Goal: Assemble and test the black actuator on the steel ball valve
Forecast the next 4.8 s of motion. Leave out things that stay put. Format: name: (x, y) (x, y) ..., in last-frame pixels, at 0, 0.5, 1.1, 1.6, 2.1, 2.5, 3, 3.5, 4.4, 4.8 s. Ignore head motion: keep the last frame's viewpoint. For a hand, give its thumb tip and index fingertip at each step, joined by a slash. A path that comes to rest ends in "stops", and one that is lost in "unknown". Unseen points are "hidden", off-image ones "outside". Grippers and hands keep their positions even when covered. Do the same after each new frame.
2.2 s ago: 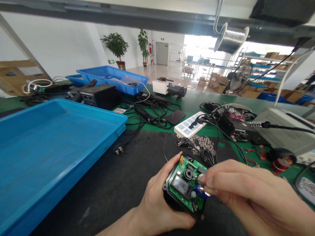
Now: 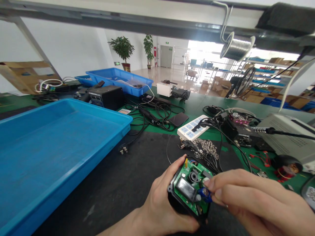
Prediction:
small metal hex key: hidden hidden (207, 185) (208, 186) (209, 187) (207, 188) (206, 185) (206, 182) (206, 172) (205, 188)

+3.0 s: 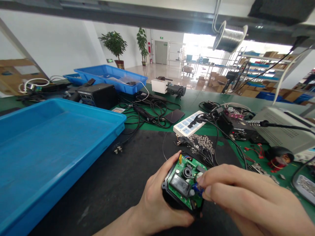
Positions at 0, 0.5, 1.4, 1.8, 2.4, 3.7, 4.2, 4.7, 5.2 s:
small metal hex key: (198, 181) (198, 178) (198, 168) (196, 184) (197, 176) (197, 184) (198, 176) (201, 175) (201, 171)
left hand: (190, 213)/(176, 155) (192, 214)/(177, 155) (190, 212)/(176, 155) (191, 212)/(176, 154) (188, 217)/(182, 153) stops
right hand: (213, 201)/(205, 208) (210, 185)/(205, 187) (202, 177)/(198, 175) (208, 188)/(198, 186) (205, 177)/(200, 183) (206, 182)/(197, 188) (210, 182)/(202, 182) (205, 179)/(201, 179) (205, 176)/(203, 179)

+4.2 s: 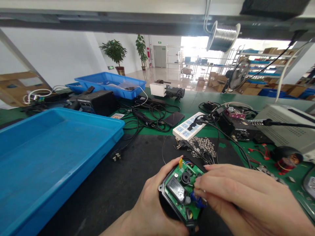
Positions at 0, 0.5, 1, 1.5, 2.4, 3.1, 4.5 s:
small metal hex key: (194, 187) (197, 185) (198, 181) (196, 189) (196, 181) (198, 184) (194, 191)
right hand: (207, 195)/(198, 194) (202, 191)/(198, 191) (203, 187)/(199, 191) (207, 198)/(198, 197) (204, 188)/(199, 192) (201, 188)/(197, 191) (204, 203)/(197, 208)

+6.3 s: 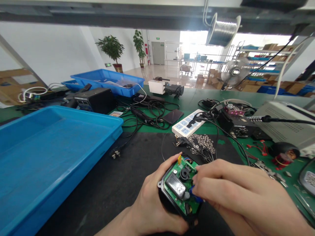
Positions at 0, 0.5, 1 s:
small metal hex key: (192, 185) (195, 181) (201, 168)
right hand: (202, 198)/(191, 194) (200, 184)/(197, 189) (202, 173)/(202, 176)

